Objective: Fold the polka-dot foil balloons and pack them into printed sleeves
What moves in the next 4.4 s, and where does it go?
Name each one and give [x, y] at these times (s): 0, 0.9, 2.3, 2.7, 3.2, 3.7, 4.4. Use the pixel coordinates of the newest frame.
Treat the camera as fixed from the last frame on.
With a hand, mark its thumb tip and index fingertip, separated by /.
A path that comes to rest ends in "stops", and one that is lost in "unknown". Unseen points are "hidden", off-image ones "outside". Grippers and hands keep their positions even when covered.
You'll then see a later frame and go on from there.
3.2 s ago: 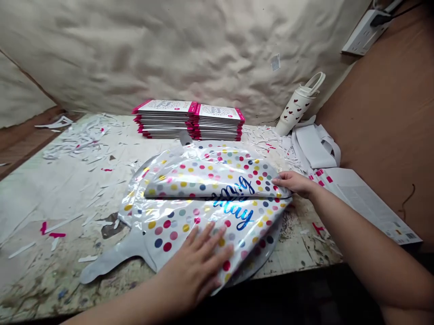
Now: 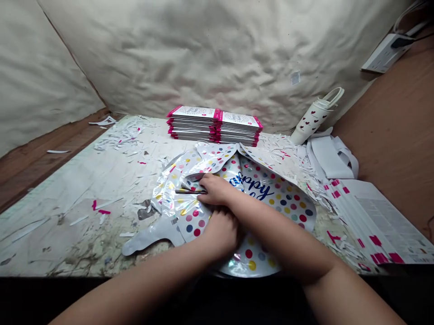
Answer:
polka-dot happy birthday foil balloon: [212, 185] [368, 58] [239, 195] [227, 182] [209, 195] [209, 196] [224, 214]
left hand: [244, 224]/[241, 211] [240, 225]/[236, 203] [267, 215]/[256, 191] [250, 221]/[246, 202] [204, 234]/[199, 211] [187, 210]/[187, 212] [241, 200]/[244, 184]
right hand: [201, 195]/[201, 188] [380, 116]/[368, 97] [302, 177]/[301, 173] [214, 192]/[207, 184] [208, 207]/[199, 202] [203, 219]/[201, 196] [251, 228]/[240, 227]

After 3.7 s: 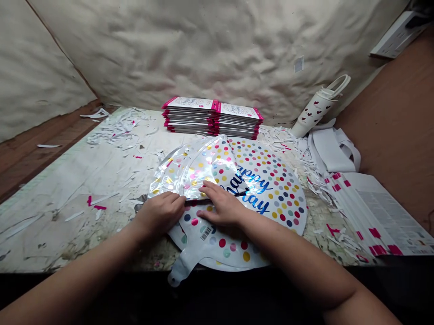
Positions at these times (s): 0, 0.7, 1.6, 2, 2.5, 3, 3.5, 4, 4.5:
polka-dot happy birthday foil balloon: [207, 191] [223, 209] [212, 208] [214, 208] [219, 205] [252, 233] [249, 200] [244, 200] [249, 192]
left hand: [184, 205]/[184, 207] [240, 195]/[243, 178] [207, 221]/[215, 203] [195, 223]/[200, 199] [224, 246]/[222, 218] [238, 230]/[255, 223] [235, 211]/[234, 218] [236, 196]/[231, 199] [245, 189]/[242, 182]
right hand: [201, 214]/[198, 191] [249, 223]/[238, 222] [237, 187]/[243, 197] [238, 189]/[241, 199] [242, 210]/[238, 208] [274, 227]/[276, 199] [267, 203]/[265, 212] [248, 199]/[247, 183] [331, 192]/[358, 181]

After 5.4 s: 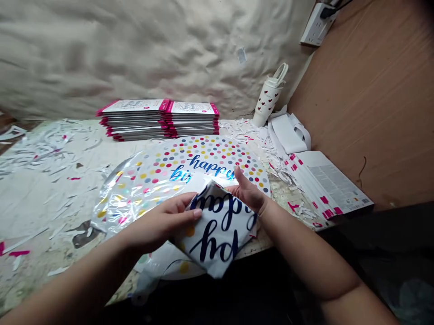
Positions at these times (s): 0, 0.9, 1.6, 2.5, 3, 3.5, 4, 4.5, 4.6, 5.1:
polka-dot happy birthday foil balloon: [216, 227] [220, 176] [217, 179] [202, 197] hidden hidden hidden hidden hidden hidden
white and pink printed sleeve: [254, 231] [195, 251] [199, 251] [205, 260] [203, 255] [204, 173] [204, 213] [217, 228] stops
left hand: [203, 214]/[212, 204] [202, 226]/[199, 233] [213, 208]/[206, 215] [216, 216]/[217, 219] [216, 211]/[217, 213] [192, 199]/[185, 170] [188, 191]/[195, 183] [201, 207]/[199, 226] [202, 208]/[199, 228] [206, 210]/[204, 230]
right hand: [240, 167]/[211, 202] [226, 175]/[227, 172] [224, 180]/[222, 178] [206, 190]/[204, 188] [219, 196]/[212, 201] [220, 191]/[215, 179] [221, 171]/[213, 174] [204, 203]/[203, 207] [206, 202]/[204, 207] [206, 209]/[206, 215]

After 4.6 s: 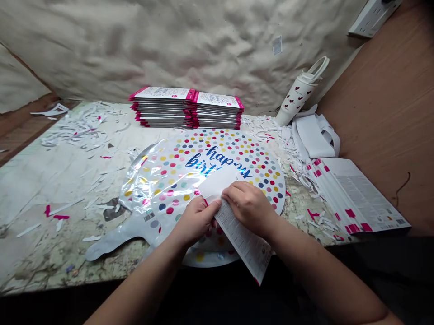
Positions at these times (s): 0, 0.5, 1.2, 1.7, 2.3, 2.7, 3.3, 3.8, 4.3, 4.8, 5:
white and pink printed sleeve: [239, 226] [238, 223] [261, 148] [233, 209] [219, 197] [218, 187] [218, 184] [219, 184] [227, 190] [271, 188] [242, 160]
left hand: [224, 201]/[219, 221] [227, 204]/[224, 224] [181, 188]/[182, 167] [200, 213]/[207, 200] [207, 244]/[220, 235] [215, 225]/[220, 222] [196, 233]/[201, 219] [212, 205]/[209, 206] [218, 212]/[215, 223] [235, 205]/[237, 180] [210, 181]/[214, 165]
right hand: [228, 196]/[224, 200] [227, 203]/[226, 209] [276, 174]/[270, 167] [249, 208]/[244, 195] [245, 238]/[233, 233] [234, 219]/[232, 219] [236, 216]/[222, 204] [230, 217]/[223, 207] [228, 208]/[220, 211] [278, 190]/[273, 170] [275, 157]/[270, 146]

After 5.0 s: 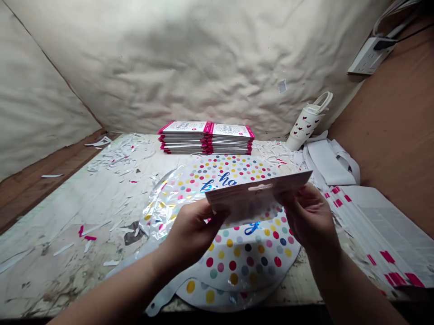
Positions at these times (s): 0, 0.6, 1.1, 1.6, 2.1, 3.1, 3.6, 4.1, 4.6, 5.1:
white and pink printed sleeve: [256, 197] [188, 125] stops
polka-dot happy birthday foil balloon: [231, 230] [227, 202] [231, 205] [232, 207] [213, 207] [231, 206] [229, 203] [230, 216] [226, 217] [229, 210]
left hand: [226, 214]/[230, 199] [206, 142]/[210, 126] [213, 291]/[226, 277] [224, 262]/[216, 268] [140, 226]/[154, 211] [179, 242]/[198, 227] [174, 244]/[195, 235] [173, 246]/[190, 236] [185, 192]/[180, 190] [225, 229]/[225, 204]
right hand: [288, 193]/[283, 180] [260, 259]/[252, 237] [245, 285]/[240, 281] [247, 273]/[253, 271] [244, 238]/[242, 245] [253, 279]/[232, 258] [300, 252]/[287, 243] [302, 255]/[286, 233] [283, 192]/[288, 199] [274, 181]/[283, 183]

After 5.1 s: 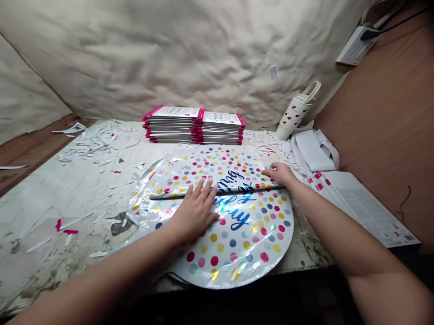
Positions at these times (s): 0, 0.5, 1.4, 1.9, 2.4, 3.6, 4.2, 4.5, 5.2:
polka-dot happy birthday foil balloon: [220, 197] [224, 201] [215, 188] [195, 189] [197, 186] [197, 207] [225, 164] [253, 140] hidden
polka-dot happy birthday foil balloon: [220, 161] [220, 161] [220, 161] [220, 161] [220, 161] [220, 161] [215, 210] [225, 203] [218, 197]
right hand: [264, 169]/[271, 171] [263, 197]/[269, 182] [198, 187]/[210, 154] [201, 214]/[182, 196] [193, 216]/[184, 205] [209, 206]/[200, 193] [255, 187]/[249, 182] [280, 163]/[275, 163] unknown

